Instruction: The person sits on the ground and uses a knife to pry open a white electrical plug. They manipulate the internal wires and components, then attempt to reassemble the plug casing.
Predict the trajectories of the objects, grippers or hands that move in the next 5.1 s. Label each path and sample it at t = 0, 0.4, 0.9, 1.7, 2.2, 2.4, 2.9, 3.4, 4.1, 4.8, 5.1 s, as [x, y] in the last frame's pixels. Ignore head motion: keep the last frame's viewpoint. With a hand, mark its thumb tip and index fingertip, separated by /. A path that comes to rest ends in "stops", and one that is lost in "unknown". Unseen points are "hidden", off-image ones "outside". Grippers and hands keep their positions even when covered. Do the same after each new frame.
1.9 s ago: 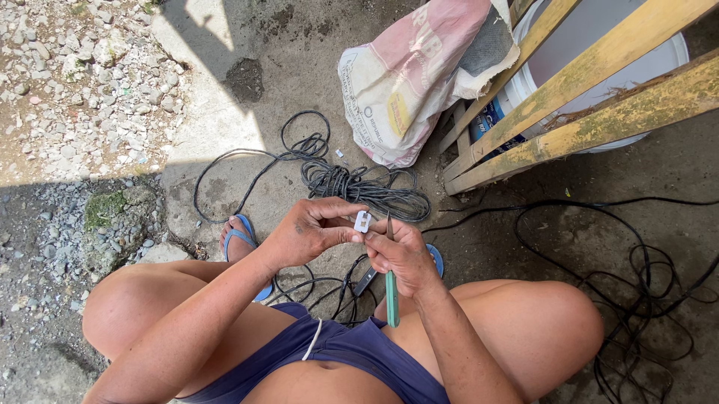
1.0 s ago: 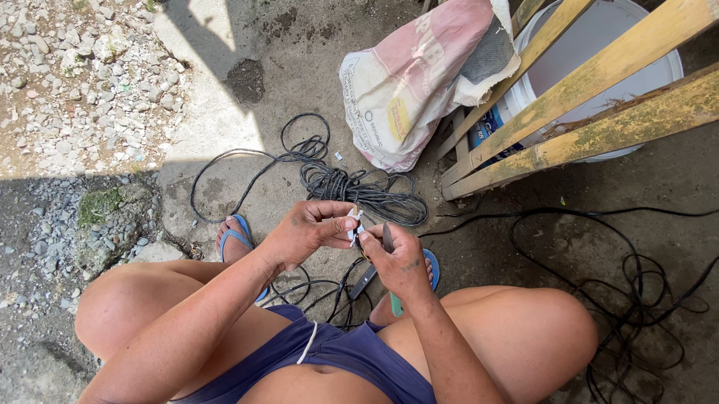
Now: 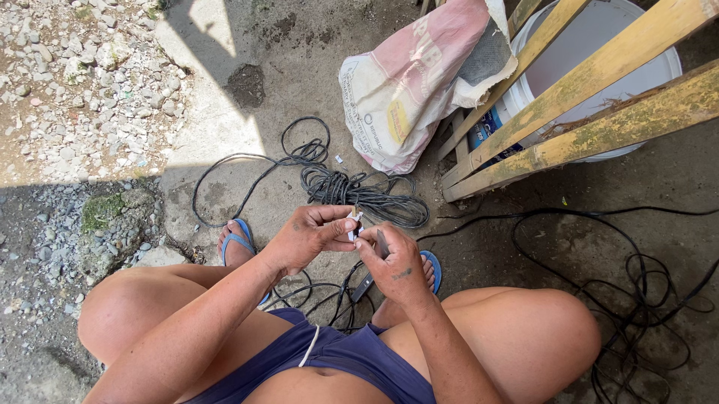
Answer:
white electrical plug with cord: [355, 224] [354, 222] [348, 215] [339, 210] [344, 205] [342, 205] [344, 204] [346, 205] stops
green-handled knife: [385, 254] [387, 253] [380, 250] [346, 321] [366, 270] [364, 269] [369, 270] [378, 266] [365, 271] [359, 273] [353, 272]
left hand: [349, 221]/[357, 213] [348, 219]/[356, 213] [338, 211]/[350, 207] [329, 201]/[346, 199] [330, 200]/[349, 193] [330, 199]/[350, 191] [331, 199]/[351, 191] [336, 202]/[353, 195] [337, 211]/[351, 192] [342, 217]/[353, 194] [344, 220]/[351, 194]
right hand: [358, 242]/[365, 238] [358, 245]/[363, 235] [356, 244]/[357, 234] [344, 286]/[338, 288] [360, 242]/[351, 220] [359, 239]/[349, 218] [365, 241]/[354, 220] [368, 238]/[361, 221] [356, 236]/[353, 214] [352, 237]/[352, 213] [348, 235]/[348, 208]

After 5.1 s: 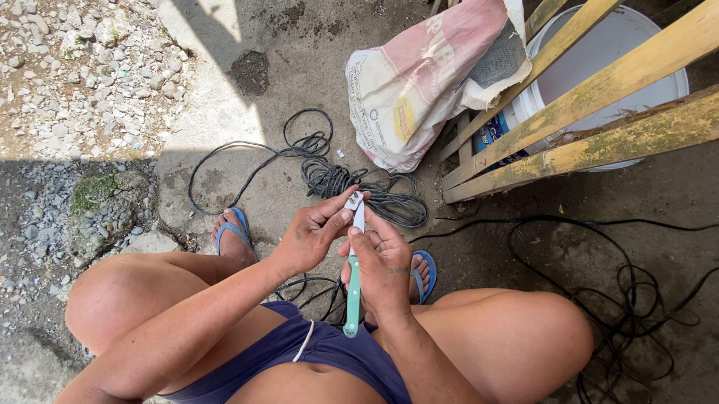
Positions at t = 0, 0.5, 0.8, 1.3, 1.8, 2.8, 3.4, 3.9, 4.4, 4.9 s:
white electrical plug with cord: [353, 203] [349, 207] [351, 209] [353, 204] [350, 205] [349, 207] [351, 211] [350, 213] [353, 214] [352, 220]
green-handled knife: [355, 267] [360, 275] [372, 272] [373, 268] [374, 267] [383, 267] [388, 268] [392, 268] [386, 269] [412, 243]
left hand: [348, 214]/[356, 188] [341, 208]/[355, 199] [343, 204]/[357, 196] [341, 199]/[359, 189] [341, 202]/[358, 192] [339, 198]/[358, 195] [344, 205]/[359, 201] [342, 202]/[360, 204] [344, 208]/[361, 203] [346, 209]/[361, 215]
right hand: [353, 229]/[353, 202] [350, 236]/[354, 207] [358, 233]/[360, 206] [361, 236]/[357, 210] [361, 238]/[358, 211] [373, 231]/[360, 215] [373, 236]/[361, 210] [378, 234]/[366, 219] [373, 235]/[361, 219] [390, 247]/[370, 217]

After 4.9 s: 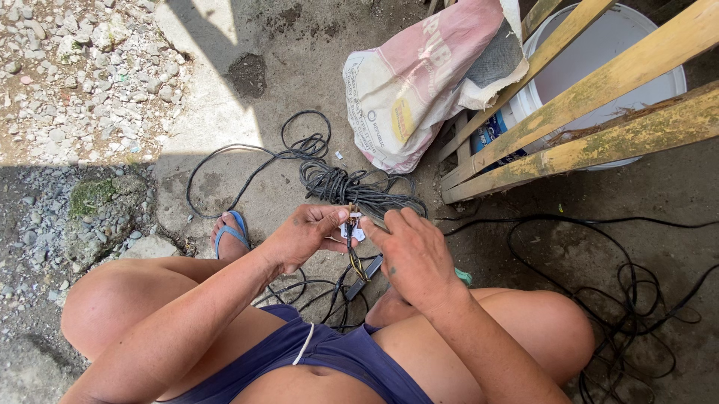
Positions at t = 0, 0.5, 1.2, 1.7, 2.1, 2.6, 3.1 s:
white electrical plug with cord: [351, 222] [350, 216] [352, 218] [348, 226] [346, 216] [346, 207] [345, 210]
green-handled knife: [411, 245] [386, 269] [387, 271] [410, 243] [400, 267] [387, 274] [381, 229]
left hand: [345, 211]/[360, 217] [341, 208]/[358, 207] [342, 210]/[360, 207] [345, 213]/[358, 225] [335, 200]/[353, 210] [333, 200]/[350, 197] [332, 196]/[353, 198]
right hand: [390, 248]/[369, 219] [372, 236]/[357, 224] [373, 236]/[359, 225] [387, 248]/[366, 222] [360, 232]/[366, 223] [348, 247]/[362, 251] [384, 232]/[378, 210]

